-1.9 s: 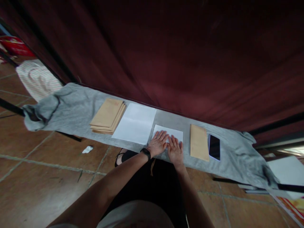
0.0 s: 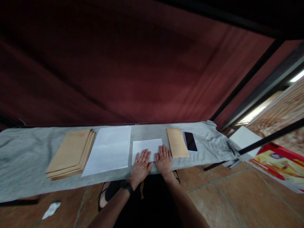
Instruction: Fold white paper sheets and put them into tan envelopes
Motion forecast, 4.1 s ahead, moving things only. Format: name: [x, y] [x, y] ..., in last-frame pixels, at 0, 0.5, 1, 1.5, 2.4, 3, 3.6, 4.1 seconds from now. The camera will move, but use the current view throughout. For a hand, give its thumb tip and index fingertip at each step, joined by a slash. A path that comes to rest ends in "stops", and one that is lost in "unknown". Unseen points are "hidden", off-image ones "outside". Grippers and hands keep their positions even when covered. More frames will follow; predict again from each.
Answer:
folded white paper sheet: [148, 151] [149, 151] [148, 149] [143, 142] [149, 153] stops
left hand: [151, 163]/[151, 153] [149, 168]/[152, 159] [149, 167]/[150, 156] [136, 145]/[143, 143] [152, 163]/[152, 153] [151, 157]/[152, 151] [148, 154]/[146, 145] [148, 155]/[144, 146]
right hand: [158, 154]/[160, 147] [162, 160]/[163, 152] [162, 152]/[160, 155] [161, 149]/[163, 144] [164, 156]/[165, 151] [162, 155]/[161, 147] [154, 150]/[157, 143] [155, 150]/[159, 142]

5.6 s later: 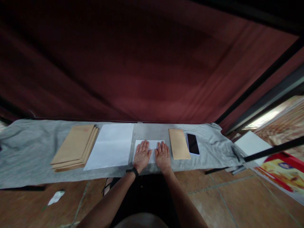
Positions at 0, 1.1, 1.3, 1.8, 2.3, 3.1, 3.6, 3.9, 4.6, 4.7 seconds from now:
folded white paper sheet: [150, 151] [150, 151] [149, 152] [150, 151] [150, 152] [150, 151] [150, 151] [155, 145] [152, 148] [152, 148]
left hand: [150, 151]/[149, 143] [148, 157]/[147, 148] [152, 164]/[153, 154] [148, 168]/[150, 157] [146, 171]/[145, 158] [151, 167]/[153, 157] [150, 166]/[152, 156] [147, 159]/[147, 149] [141, 156]/[141, 148] [140, 156]/[141, 150]

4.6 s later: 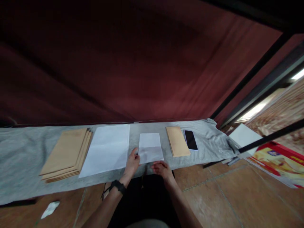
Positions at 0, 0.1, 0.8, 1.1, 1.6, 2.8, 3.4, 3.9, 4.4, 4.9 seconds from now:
left hand: [140, 156]/[139, 149] [139, 157]/[140, 150] [156, 154]/[156, 146] [152, 147]/[150, 139] [146, 147]/[145, 140] [149, 165]/[150, 155] [144, 165]/[149, 157] [140, 167]/[146, 163] [140, 165]/[142, 165] [139, 159]/[140, 161]
right hand: [158, 162]/[156, 164] [159, 161]/[158, 162] [157, 161]/[155, 153] [157, 161]/[156, 152] [152, 146]/[150, 140] [156, 158]/[155, 149] [158, 159]/[158, 151] [161, 164]/[157, 159] [160, 163]/[157, 160] [160, 157]/[159, 159]

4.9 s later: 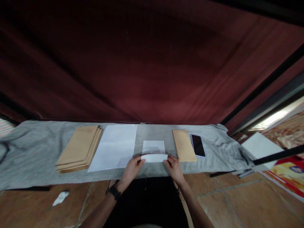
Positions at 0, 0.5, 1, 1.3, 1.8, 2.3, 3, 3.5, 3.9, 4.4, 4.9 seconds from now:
left hand: [144, 160]/[144, 163] [144, 152]/[144, 157] [145, 157]/[146, 156] [144, 152]/[144, 158] [144, 148]/[143, 151] [144, 148]/[142, 149] [144, 148]/[142, 148] [156, 150]/[155, 144] [154, 152]/[151, 143] [152, 152]/[149, 143] [150, 152]/[149, 143]
right hand: [165, 160]/[164, 162] [164, 153]/[163, 155] [165, 151]/[163, 155] [165, 150]/[164, 153] [164, 147]/[165, 149] [165, 147]/[166, 148] [153, 154]/[154, 145] [154, 156]/[153, 146] [157, 153]/[158, 145] [157, 151]/[159, 143] [155, 150]/[156, 143]

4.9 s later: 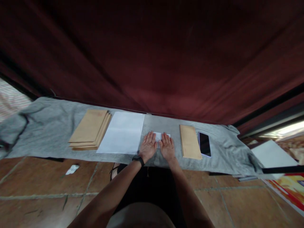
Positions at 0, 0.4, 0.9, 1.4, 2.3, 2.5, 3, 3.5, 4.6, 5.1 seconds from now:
folded white paper sheet: [159, 141] [160, 141] [160, 141] [160, 140] [159, 134] [159, 139] [159, 145] stops
left hand: [155, 143]/[155, 134] [154, 143]/[151, 134] [159, 149]/[156, 139] [158, 148]/[155, 140] unknown
right hand: [161, 142]/[162, 135] [165, 143]/[168, 136] [166, 143]/[168, 136] [171, 142]/[170, 139] [172, 140]/[171, 137] [168, 144]/[166, 143] [168, 147]/[170, 141] [160, 149]/[161, 140] [168, 149]/[170, 141] [157, 148]/[159, 140]

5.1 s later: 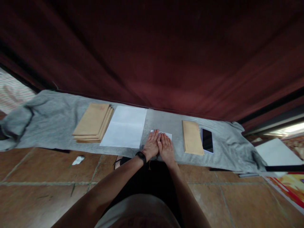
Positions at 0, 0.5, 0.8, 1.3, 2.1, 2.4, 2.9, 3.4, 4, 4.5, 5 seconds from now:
folded white paper sheet: [161, 141] [161, 140] [161, 140] [160, 140] [161, 139] [161, 139] [160, 139] [160, 140] [161, 139] [163, 139] [168, 139]
left hand: [159, 143]/[161, 135] [160, 143]/[159, 133] [158, 142]/[156, 133] [163, 154]/[165, 145] [170, 144]/[173, 137] [170, 142]/[173, 135] [163, 154]/[167, 145] [156, 156]/[158, 145] [152, 143]/[152, 138] [158, 142]/[157, 134] [159, 143]/[157, 137]
right hand: [159, 143]/[161, 135] [164, 143]/[166, 135] [166, 143]/[169, 135] [168, 143]/[169, 136] [171, 155]/[168, 148] [171, 155]/[168, 148] [172, 155]/[168, 149] [161, 154]/[160, 145] [167, 155]/[168, 146] [168, 150]/[167, 142] [168, 145]/[166, 144]

